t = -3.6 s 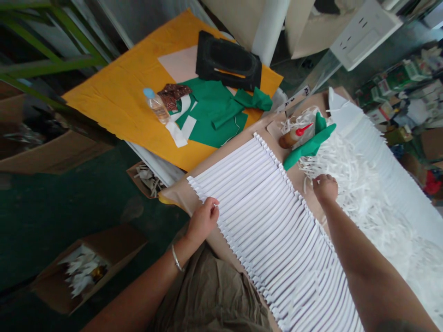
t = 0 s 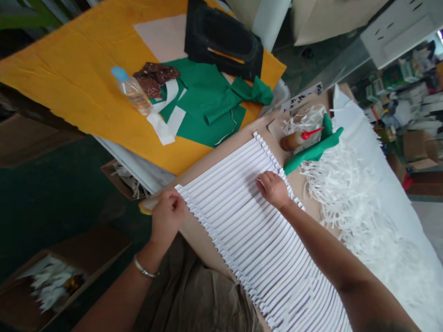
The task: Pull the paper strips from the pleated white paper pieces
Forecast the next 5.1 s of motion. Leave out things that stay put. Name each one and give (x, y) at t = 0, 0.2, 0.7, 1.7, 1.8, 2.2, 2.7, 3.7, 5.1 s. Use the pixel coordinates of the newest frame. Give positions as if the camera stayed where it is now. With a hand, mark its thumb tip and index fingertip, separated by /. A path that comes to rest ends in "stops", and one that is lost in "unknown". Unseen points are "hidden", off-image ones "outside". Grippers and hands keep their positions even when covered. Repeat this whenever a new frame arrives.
white paper strip: hidden (306, 171) (260, 200) (224, 182) (223, 175) (224, 163) (222, 161) (222, 161) hidden
left hand: (182, 199)/(179, 197) (183, 210)/(180, 207) (230, 222)/(235, 216) (187, 200)/(187, 208) (185, 195)/(187, 202) (184, 188)/(187, 194) (184, 187)/(185, 193) (188, 186)/(184, 186) (296, 322)/(282, 298)
right hand: (262, 178)/(262, 177) (300, 175)/(300, 175) (285, 199)/(284, 200) (254, 169)/(258, 171) (254, 161)/(258, 164) (256, 145)/(258, 146) (254, 142)/(257, 143) (255, 143)/(255, 141) outside

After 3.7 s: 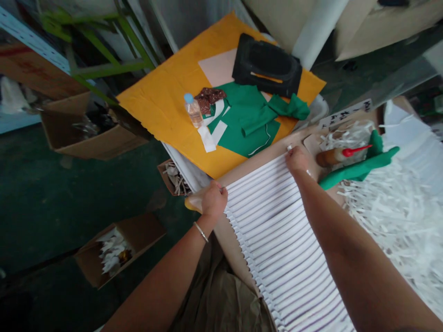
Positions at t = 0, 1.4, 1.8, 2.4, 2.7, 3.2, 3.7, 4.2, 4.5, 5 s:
left hand: (226, 189)/(222, 188) outside/(311, 330) unknown
right hand: (289, 155)/(289, 154) outside outside outside outside outside outside outside outside outside

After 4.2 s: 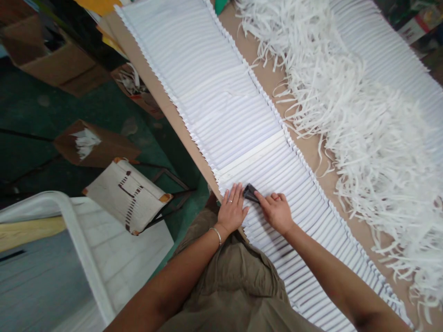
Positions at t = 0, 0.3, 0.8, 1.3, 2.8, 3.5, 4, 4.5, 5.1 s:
black hand brush: (253, 194) (262, 191) (293, 170) (295, 150) (244, 92) (250, 56) (232, 47) (250, 73) (277, 111)
left hand: (249, 206)/(245, 187) (248, 206)/(245, 188) (248, 207)/(245, 189) (233, 187)/(224, 171) (196, 139)/(188, 122) (183, 116)/(176, 99) (177, 104)/(170, 90) (175, 97)/(169, 83) (214, 94)/(214, 97)
right hand: (266, 203)/(259, 189) (274, 198)/(265, 186) (303, 178)/(297, 166) (300, 161)/(298, 149) (256, 103)/(260, 94) (247, 67)/(254, 60) (234, 52)/(241, 48) unknown

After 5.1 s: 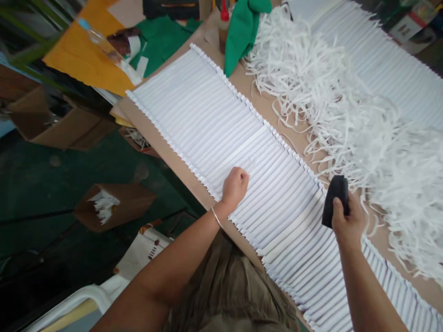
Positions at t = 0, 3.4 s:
black hand brush: (336, 201) (196, 79)
left hand: (253, 177)/(252, 178) (156, 119)/(145, 107)
right hand: (336, 200)/(344, 190) (198, 83)/(200, 74)

